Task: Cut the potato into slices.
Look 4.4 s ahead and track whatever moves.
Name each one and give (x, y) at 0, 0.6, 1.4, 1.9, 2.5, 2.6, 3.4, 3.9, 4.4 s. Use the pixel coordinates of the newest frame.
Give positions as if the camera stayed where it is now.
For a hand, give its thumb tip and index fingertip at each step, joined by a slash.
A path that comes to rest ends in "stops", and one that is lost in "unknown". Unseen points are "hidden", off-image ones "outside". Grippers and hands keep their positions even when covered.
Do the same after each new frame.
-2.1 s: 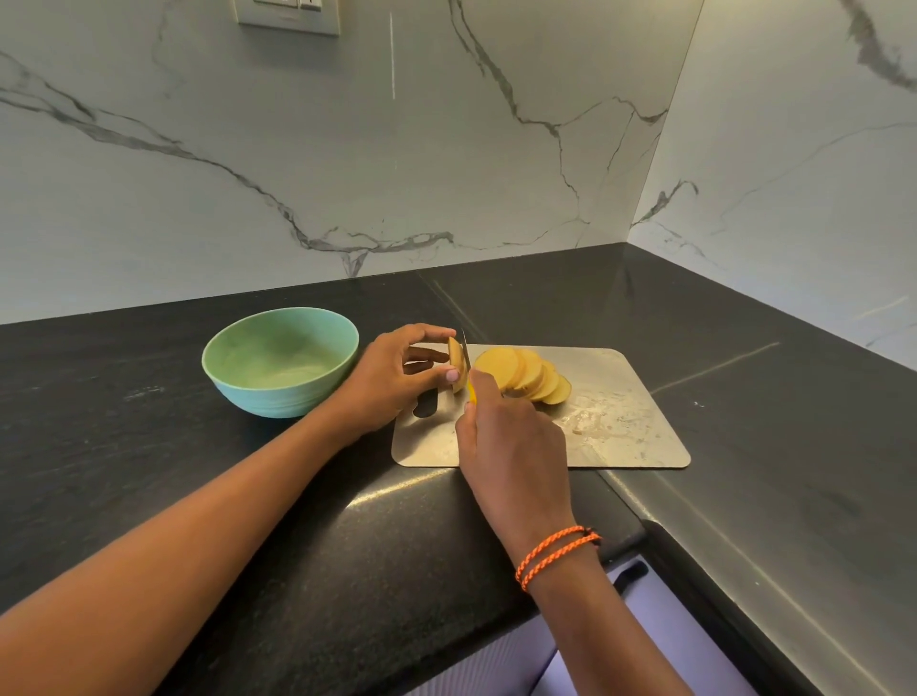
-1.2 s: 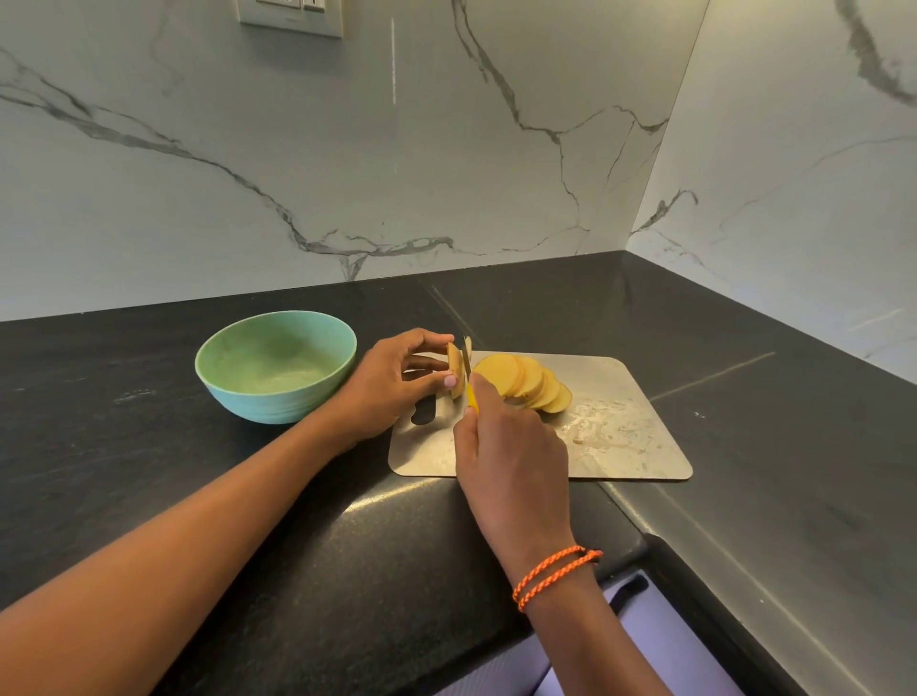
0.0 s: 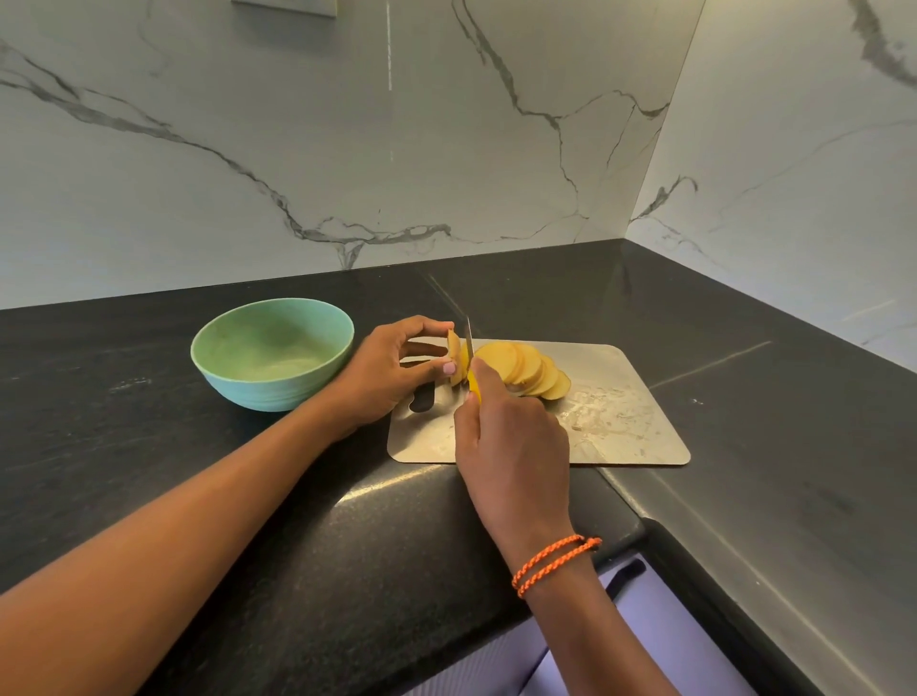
yellow-handled knife: (471, 367) (459, 364) (459, 399) (463, 372) (459, 374) (458, 373) (458, 375) (453, 385) (455, 397)
right hand: (464, 389)/(473, 347) (452, 398)/(457, 347) (455, 400)/(457, 366) (459, 394)/(465, 347) (461, 392)/(461, 347) (459, 392)/(461, 348) (454, 385)/(458, 342) (450, 395)/(453, 352) (449, 403)/(451, 370)

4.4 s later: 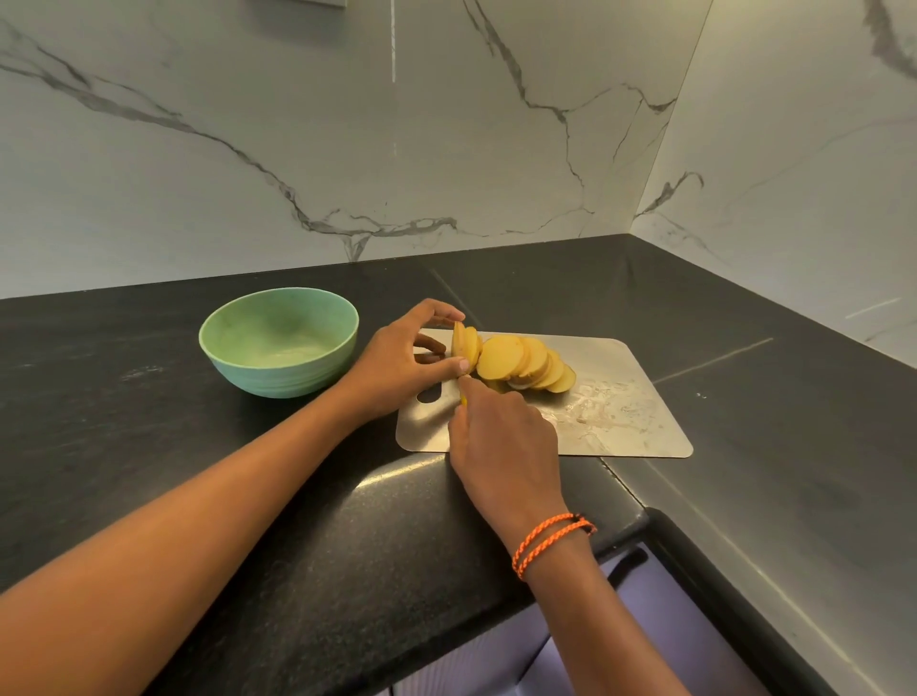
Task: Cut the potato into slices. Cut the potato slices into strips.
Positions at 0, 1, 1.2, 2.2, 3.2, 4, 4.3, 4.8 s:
yellow-handled knife: (463, 387) (462, 386) (472, 379) (548, 378) (517, 338) (559, 350) (578, 368) (602, 360)
stack of potato slices: (524, 362) (524, 362) (524, 362) (505, 353) (463, 337) (469, 344) (436, 342) (436, 342)
round potato slice: hidden hidden hidden hidden (511, 358) (511, 358) (518, 360) (523, 339)
left hand: (468, 360)/(464, 317) (445, 309)/(447, 316) (461, 334)/(463, 305) (476, 368)/(474, 317) (474, 337)/(461, 304) (476, 344)/(482, 308) (528, 359)/(528, 329) (516, 347)/(522, 334)
right hand: (458, 394)/(459, 361) (461, 393)/(461, 374) (469, 385)/(475, 349) (551, 379)/(558, 358) (532, 336)/(525, 324) (573, 355)/(565, 342) (588, 375)/(583, 359) (613, 369)/(607, 353)

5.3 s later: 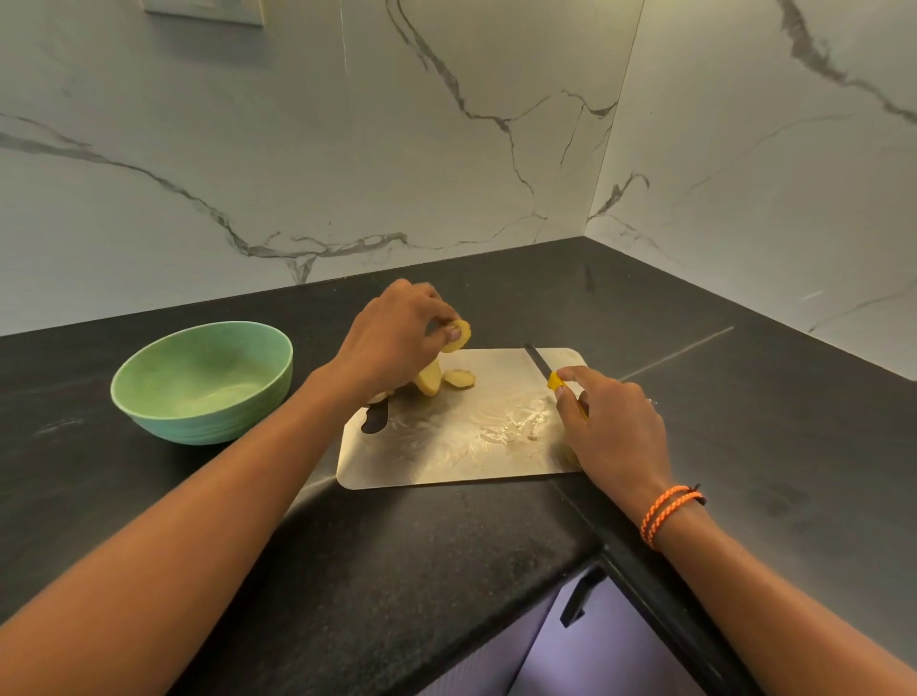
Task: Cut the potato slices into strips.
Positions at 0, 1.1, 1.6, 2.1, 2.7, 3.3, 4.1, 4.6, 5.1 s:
yellow-handled knife: (552, 377) (552, 377) (545, 383) (539, 389) (535, 394) (537, 422) (555, 384) (565, 384) (554, 383)
round potato slice: (456, 334) hidden (516, 386) (513, 375) (512, 373) (510, 374) (520, 359) (511, 344) (504, 380)
left hand: (456, 325)/(456, 320) (523, 364)/(534, 339) (510, 376)/(513, 360) (516, 368)/(497, 365) (512, 366)/(496, 356) (512, 367)/(489, 369) (510, 368)/(519, 330) (508, 349)/(514, 336) (504, 372)/(501, 352)
right hand: (561, 382)/(557, 367) (561, 377)/(559, 366) (549, 395)/(553, 383) (541, 403)/(539, 366) (536, 403)/(532, 382) (542, 435)/(536, 406) (557, 392)/(558, 361) (566, 389)/(569, 364) (555, 391)/(558, 359)

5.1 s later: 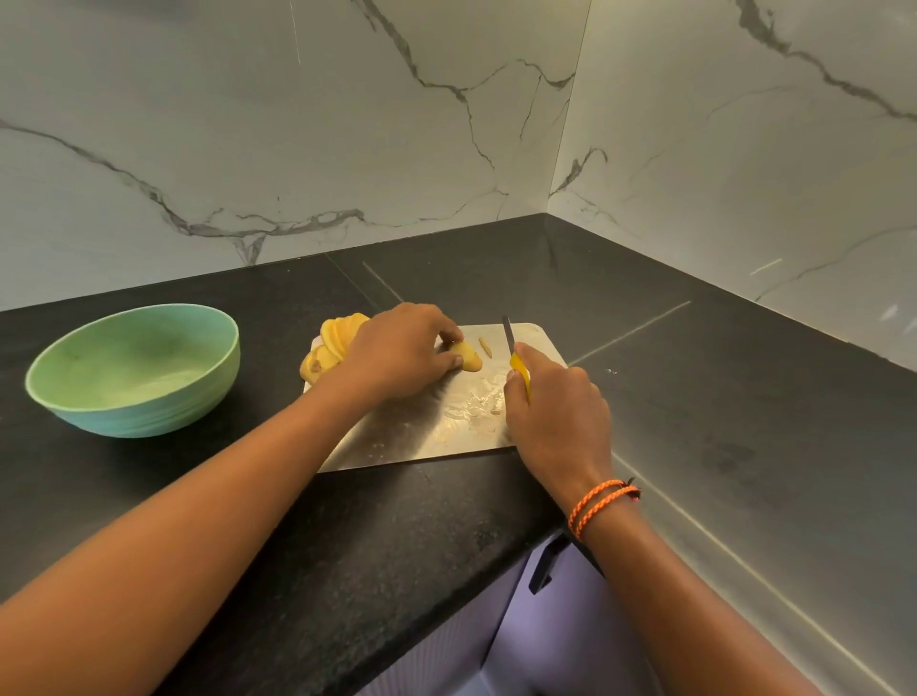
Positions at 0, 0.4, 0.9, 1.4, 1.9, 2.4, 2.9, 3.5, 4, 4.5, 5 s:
yellow-handled knife: (514, 356) (493, 362) (485, 363) (482, 366) (496, 379) (475, 361) (479, 379) (471, 355) (469, 364) (478, 393) (469, 356)
left hand: (466, 349)/(462, 329) (477, 340)/(463, 325) (476, 341)/(459, 339) (474, 342)/(451, 346) (458, 336)/(444, 347) (456, 334)/(447, 341) (454, 338)/(446, 348) (448, 334)/(445, 339) (450, 335)/(447, 336) (453, 334)/(447, 337) (439, 333)/(433, 339)
right hand: (516, 364)/(518, 332) (497, 369)/(497, 332) (484, 372)/(482, 341) (485, 376)/(483, 368) (496, 391)/(493, 347) (478, 371)/(474, 346) (480, 384)/(477, 365) (474, 369)/(465, 337) (471, 370)/(468, 344) (481, 405)/(478, 374) (473, 367)/(465, 342)

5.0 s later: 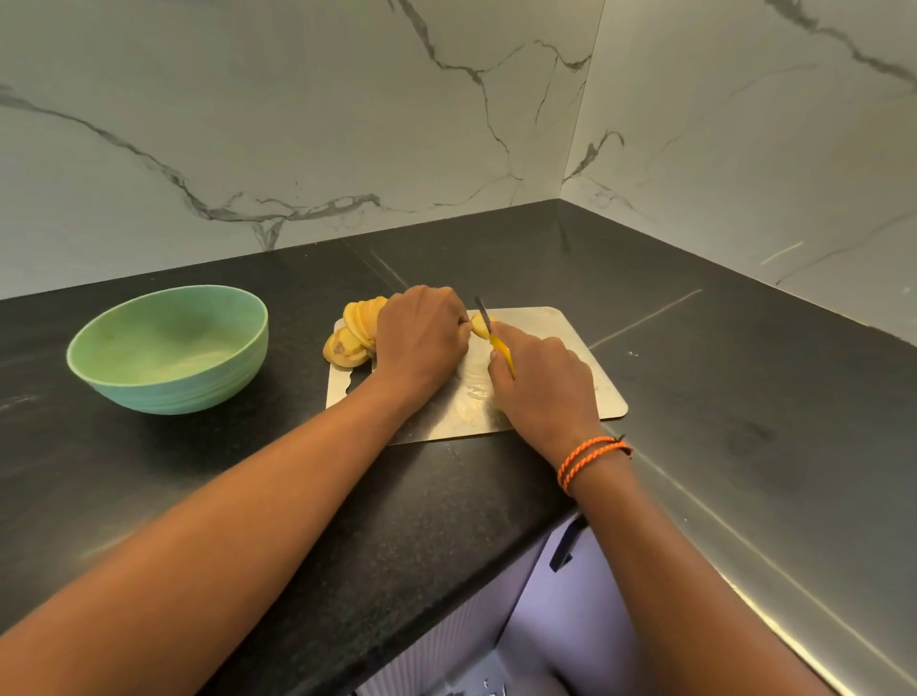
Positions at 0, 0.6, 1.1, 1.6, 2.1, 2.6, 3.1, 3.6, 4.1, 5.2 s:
yellow-handled knife: (493, 337) (489, 345) (508, 377) (553, 309) (553, 315) (552, 316) (543, 335) (523, 345) (519, 345) (526, 357)
round potato slice: (480, 326) (486, 323) (491, 325) (498, 326) (496, 336) (511, 331) (511, 331) hidden hidden hidden
left hand: (461, 315)/(455, 322) (470, 315)/(471, 320) (473, 309)/(469, 314) (480, 316)/(486, 308) (479, 324)/(499, 316) (516, 325)/(518, 312) (474, 325)/(478, 303) (477, 325)/(476, 316) (507, 321)/(487, 309) (495, 316)/(478, 300)
right hand: (498, 348)/(489, 323) (495, 351)/(489, 339) (515, 388)/(508, 349) (560, 323)/(556, 296) (560, 325)/(557, 312) (559, 323)/(554, 305) (551, 339)/(549, 331) (527, 350)/(523, 332) (522, 351)/(514, 325) (528, 373)/(525, 330)

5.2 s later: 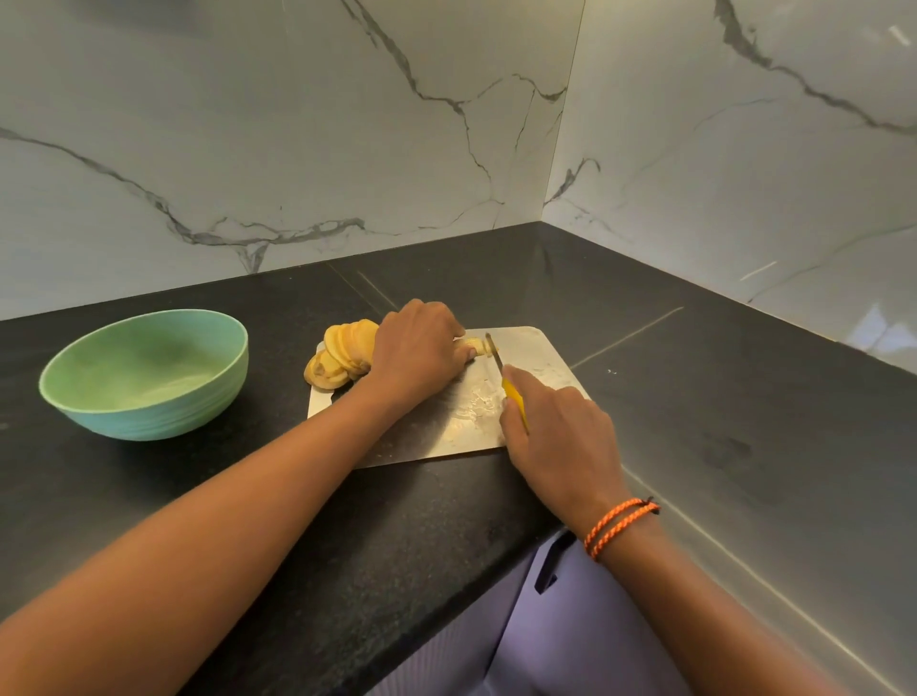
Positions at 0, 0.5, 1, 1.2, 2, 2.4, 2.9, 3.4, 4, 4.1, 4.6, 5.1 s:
yellow-handled knife: (504, 377) (485, 369) (492, 395) (491, 363) (477, 369) (490, 392) (473, 362) (473, 370) (511, 338) (516, 344) (509, 347) (493, 378)
round potato slice: (474, 346) (469, 348) (471, 345) (467, 343) (473, 346) (479, 346) (467, 345) (476, 345) (473, 345) (473, 345) (469, 346) (454, 390)
round potato slice: hidden hidden hidden hidden hidden hidden hidden hidden hidden hidden (424, 356) (417, 327)
left hand: (476, 337)/(459, 321) (467, 339)/(456, 339) (466, 333)/(446, 339) (465, 337)/(443, 347) (461, 334)/(455, 338) (466, 336)/(456, 332) (439, 333)/(444, 335) (456, 337)/(445, 340) (441, 332)/(444, 340) (436, 330)/(445, 339) (429, 359)/(428, 350) (415, 326)/(415, 322)
right hand: (506, 393)/(503, 351) (488, 374)/(485, 358) (495, 406)/(491, 371) (494, 378)/(491, 342) (484, 376)/(479, 362) (496, 398)/(490, 373) (478, 369)/(476, 346) (476, 376)/(472, 357) (521, 345)/(515, 325) (529, 348)/(525, 336) (532, 351)/(519, 339) (524, 372)/(501, 368)

